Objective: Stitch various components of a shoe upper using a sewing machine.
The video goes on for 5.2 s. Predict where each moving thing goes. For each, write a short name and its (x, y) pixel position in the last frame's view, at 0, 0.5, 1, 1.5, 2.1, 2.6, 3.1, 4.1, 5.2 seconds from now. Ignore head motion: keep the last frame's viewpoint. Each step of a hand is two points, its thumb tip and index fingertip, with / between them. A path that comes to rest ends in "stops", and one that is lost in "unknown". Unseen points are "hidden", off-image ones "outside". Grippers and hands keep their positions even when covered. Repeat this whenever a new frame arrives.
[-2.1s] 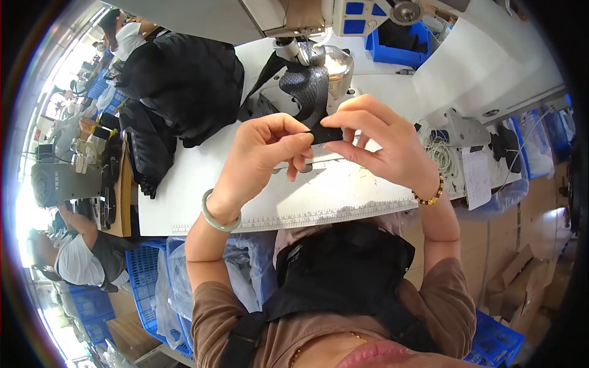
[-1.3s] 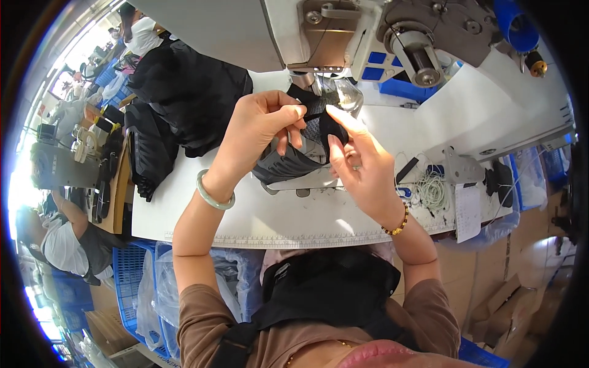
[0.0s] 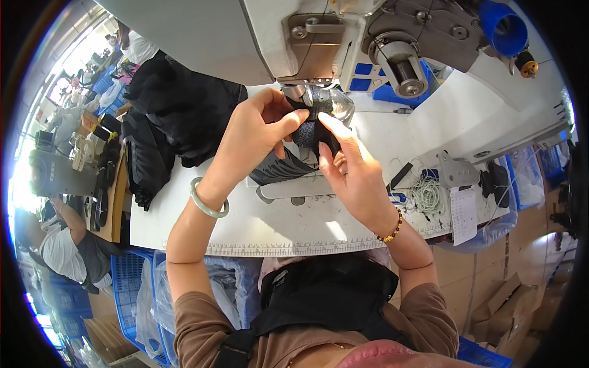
black mesh shoe upper: (300, 149) (295, 146) (295, 144) (298, 146) (299, 150) (270, 173) (231, 204) (230, 200) hidden
short black webbing strip: (312, 114) (310, 112) (310, 113) (315, 109) (320, 111) (280, 153) (241, 198) hidden hidden
left hand: (303, 113)/(291, 120) (296, 107)/(301, 109) (296, 107)/(298, 110) (293, 97)/(299, 100) (293, 104)/(296, 110) (265, 191)/(260, 178) (251, 219)/(264, 214) (222, 221)/(231, 208) (154, 104)/(142, 85)
right hand: (321, 157)/(325, 118) (316, 150)/(320, 116) (318, 150)/(322, 117) (327, 141)/(344, 130) (325, 153)/(342, 143) (290, 178)/(281, 157) (262, 204)/(266, 194) (279, 252)/(266, 246) (217, 214)/(185, 208)

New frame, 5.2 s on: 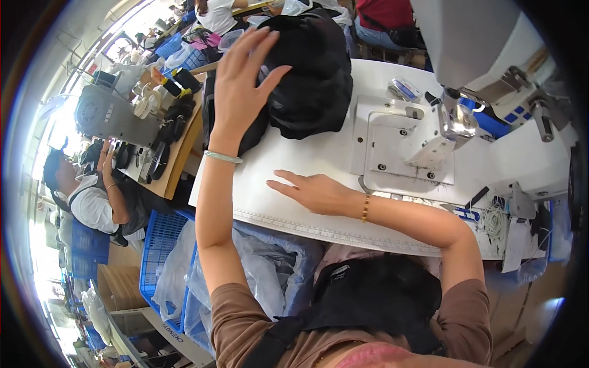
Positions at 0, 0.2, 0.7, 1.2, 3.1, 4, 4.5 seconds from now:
black mesh shoe upper: hidden hidden hidden (172, 112) (404, 126) stops
short black webbing strip: (479, 196) (479, 196) (479, 196) (479, 196) (483, 181) (457, 197) (451, 191)
left hand: (272, 63)/(265, 39) (277, 67)/(275, 46) (276, 47)/(268, 40) (145, 102)/(146, 76) (436, 207)/(443, 200) (443, 178)/(461, 173) (446, 187)/(453, 177)
right hand: (304, 193)/(272, 180) (347, 205)/(320, 188) (372, 202)/(356, 180) (388, 188)/(384, 146) (495, 170)/(493, 163) (463, 190)/(456, 189) (457, 190)/(456, 184)

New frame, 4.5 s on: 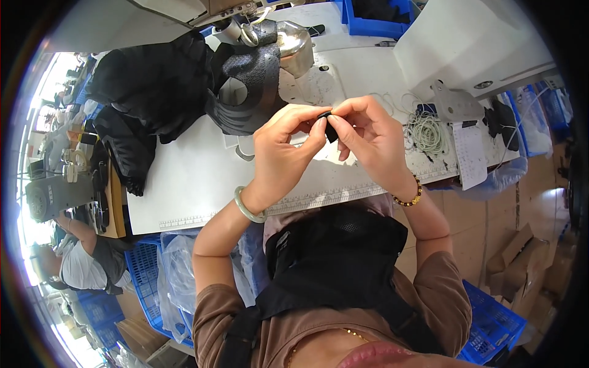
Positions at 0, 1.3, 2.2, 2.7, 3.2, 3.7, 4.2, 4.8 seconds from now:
black mesh shoe upper: (247, 83) (247, 83) (259, 89) (264, 94) (260, 96) (258, 96) (262, 96) (265, 104)
short black webbing strip: (329, 126) (299, 131) (250, 66) (256, 58) (253, 56) (253, 54) (263, 43) (267, 44)
left hand: (323, 124)/(326, 109) (283, 131)/(283, 131) (243, 62)/(246, 71) (251, 57)/(252, 68) (250, 55)/(251, 67) (248, 53)/(255, 57) (244, 46)/(248, 56) (245, 53)/(252, 57)
right hand: (336, 122)/(334, 115) (312, 147)/(307, 120) (277, 103)/(273, 62) (279, 102)/(277, 60) (276, 101)/(276, 57) (274, 98)/(275, 58) (285, 87)/(300, 63) (297, 100)/(310, 86)

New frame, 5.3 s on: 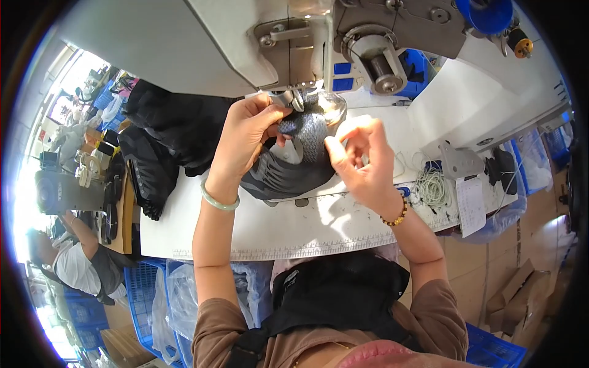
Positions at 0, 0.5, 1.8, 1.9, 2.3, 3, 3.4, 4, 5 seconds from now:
black mesh shoe upper: (294, 156) (239, 189) (230, 206) (231, 206) (280, 233) (332, 245) stops
short black webbing strip: (311, 103) hidden (259, 213) (262, 205) (290, 209) (330, 214) (330, 215) (333, 214) (335, 216)
blue-handled thread snips: (400, 192) hidden hidden hidden hidden (368, 198) (346, 240) (346, 216) (347, 213)
left hand: (283, 103)/(289, 111) (221, 197)/(210, 189) (249, 210)/(259, 211) (247, 211)/(261, 210) (224, 317)/(242, 290) (325, 228)/(332, 199) (320, 225)/(329, 202) (325, 215)/(335, 202) (327, 216)/(327, 211)
right hand: (330, 147)/(345, 136) (264, 185)/(265, 174) (280, 219)/(254, 223) (269, 215)/(248, 212) (322, 198)/(317, 201) (384, 199)/(383, 188) (364, 228)/(350, 216) (350, 226)/(353, 205) (354, 220)/(357, 210)

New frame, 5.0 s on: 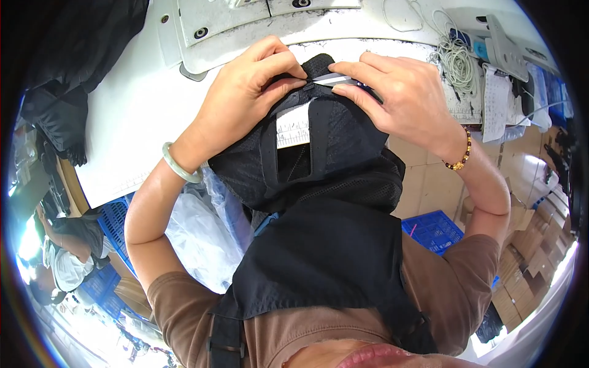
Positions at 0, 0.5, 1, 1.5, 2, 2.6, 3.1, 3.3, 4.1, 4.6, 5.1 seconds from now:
black mesh shoe upper: (302, 136) (303, 137) (303, 139) (304, 138) (304, 141) (298, 144) (297, 143) (296, 142) (295, 144) (296, 143) (300, 150)
short black webbing strip: (310, 85) (309, 83) (306, 89) (302, 88) (300, 88) (293, 92) (293, 92) (294, 91) (293, 95) (292, 96) (279, 91)
blue-handled thread snips: (341, 81) (335, 80) (333, 86) (324, 85) (324, 87) (318, 93) (315, 92) (314, 92) (311, 92) (317, 94) (335, 106)
left hand: (296, 85)/(296, 77) (291, 87)/(297, 78) (282, 95)/(293, 87) (284, 93)/(289, 87) (275, 104)/(295, 96) (265, 107)/(283, 99) (271, 107)/(280, 100) (272, 106)/(280, 100) (274, 107)/(283, 102) (261, 113)/(283, 103) (253, 98)/(272, 92)
right hand: (345, 91)/(348, 75) (340, 90)/(354, 79) (341, 96)/(353, 82) (345, 95)/(348, 90) (346, 97)/(345, 91) (332, 99)/(341, 94) (328, 100)/(342, 94) unknown

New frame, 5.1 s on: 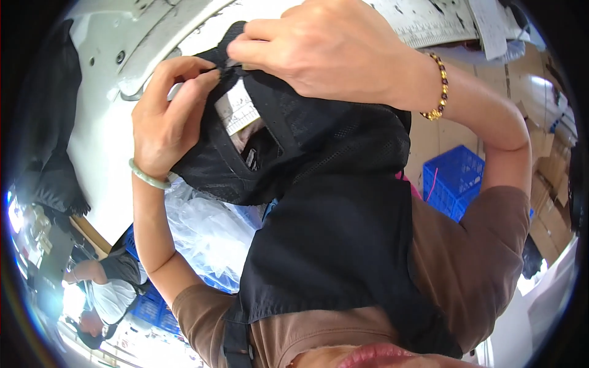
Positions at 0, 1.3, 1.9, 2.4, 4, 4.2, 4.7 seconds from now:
black mesh shoe upper: (267, 124) (258, 124) (247, 118) (119, 204) hidden hidden hidden
short black webbing strip: (224, 71) (238, 83) (177, 74) hidden hidden hidden hidden
blue-handled thread snips: (239, 63) (238, 66) (284, 45) outside outside stops
left hand: (202, 89)/(214, 76) (226, 98)/(229, 92) (194, 78)/(190, 67) unknown
right hand: (272, 62)/(272, 51) (286, 58)/(274, 53) (304, 54)/(290, 28) (309, 19)/outside unknown

